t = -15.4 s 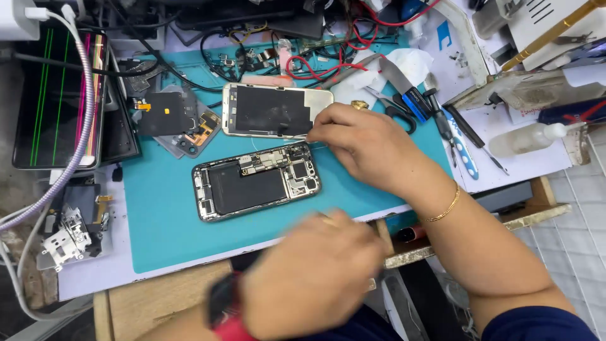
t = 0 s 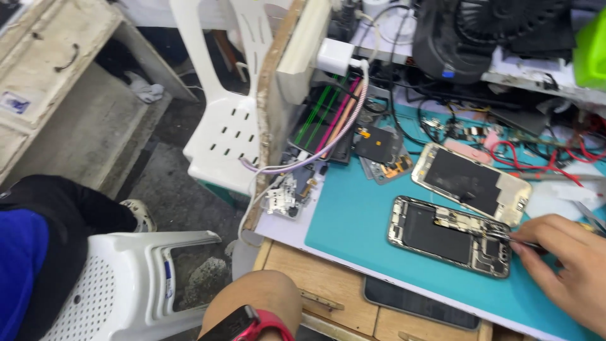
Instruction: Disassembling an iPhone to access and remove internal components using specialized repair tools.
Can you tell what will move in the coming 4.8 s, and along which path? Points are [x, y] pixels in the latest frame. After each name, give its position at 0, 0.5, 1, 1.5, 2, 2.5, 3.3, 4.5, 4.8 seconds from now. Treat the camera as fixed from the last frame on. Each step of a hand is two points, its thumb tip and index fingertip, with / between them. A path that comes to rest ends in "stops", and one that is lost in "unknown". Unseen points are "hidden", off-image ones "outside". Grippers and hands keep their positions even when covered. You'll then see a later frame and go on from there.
opened iPhone chassis: [449, 237] [449, 237] [449, 237] [449, 237] [449, 237] [411, 233] [402, 233] [409, 230] [410, 231]
metal tweezers: [521, 242] [521, 250] [471, 228] [473, 225] [476, 224] [471, 216] [476, 224] [518, 241] [518, 241]
right hand: [517, 244]/[516, 240] [517, 253]/[517, 245] [479, 229]/[478, 229] [483, 232]/[482, 231] [484, 233]/[484, 230] [476, 227]/[467, 214] [473, 232]/[468, 226] outside outside

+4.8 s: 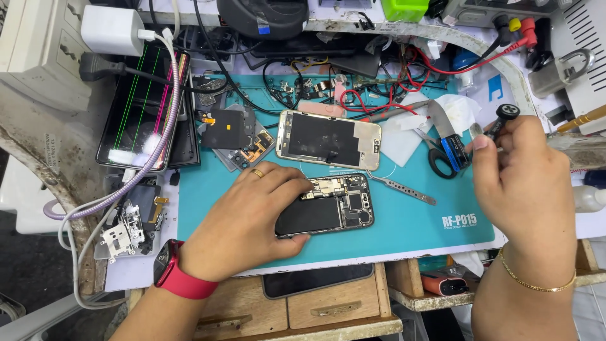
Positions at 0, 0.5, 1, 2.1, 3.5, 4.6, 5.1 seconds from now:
opened iPhone chassis: [322, 206] [320, 209] [321, 208] [285, 197] [315, 221] [305, 224] [304, 227]
black precision screwdriver: [494, 130] [402, 172] [406, 170] [558, 91] [395, 175] [378, 182] [366, 187]
left hand: [306, 240]/[309, 190] [304, 245]/[309, 191] [318, 227]/[312, 186] [512, 112]/[519, 111] [322, 260]/[322, 196] [308, 259]/[312, 198] [312, 261]/[314, 200]
right hand: [483, 139]/[502, 139] [391, 183]/[421, 144] [406, 178]/[427, 135] [405, 151]/[426, 116] [383, 185]/[406, 144] [369, 193]/[382, 159] [355, 198]/[368, 177]

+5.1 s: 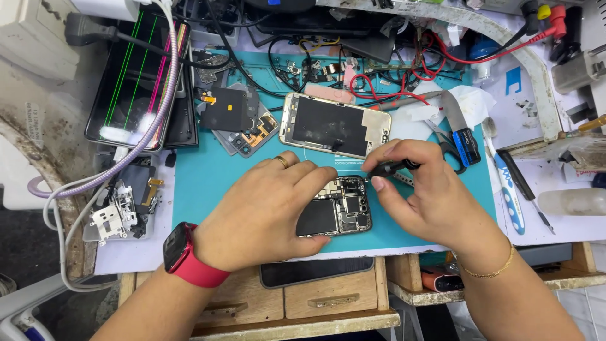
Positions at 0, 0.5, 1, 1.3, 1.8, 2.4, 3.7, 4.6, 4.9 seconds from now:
opened iPhone chassis: [320, 207] [319, 210] [318, 211] [320, 210] [311, 216] [311, 216] [318, 220] stops
detached iPhone display panel: [335, 127] [335, 127] [335, 127] [335, 127] [336, 132] [339, 70] [343, 89] stops
left hand: [326, 242]/[332, 179] [326, 245]/[329, 186] [326, 247]/[333, 186] [330, 211]/[325, 168] [321, 159]/[329, 100] [311, 52]/[324, 53] [335, 195]/[321, 173] [335, 154]/[317, 112] [325, 173]/[325, 148]
right hand: [376, 179]/[394, 157] [381, 184]/[379, 153] [387, 181]/[396, 154] [385, 182]/[395, 151] [377, 189]/[391, 153] [373, 194]/[386, 160] [377, 192]/[396, 158] [376, 193]/[400, 161] [383, 190]/[395, 159]

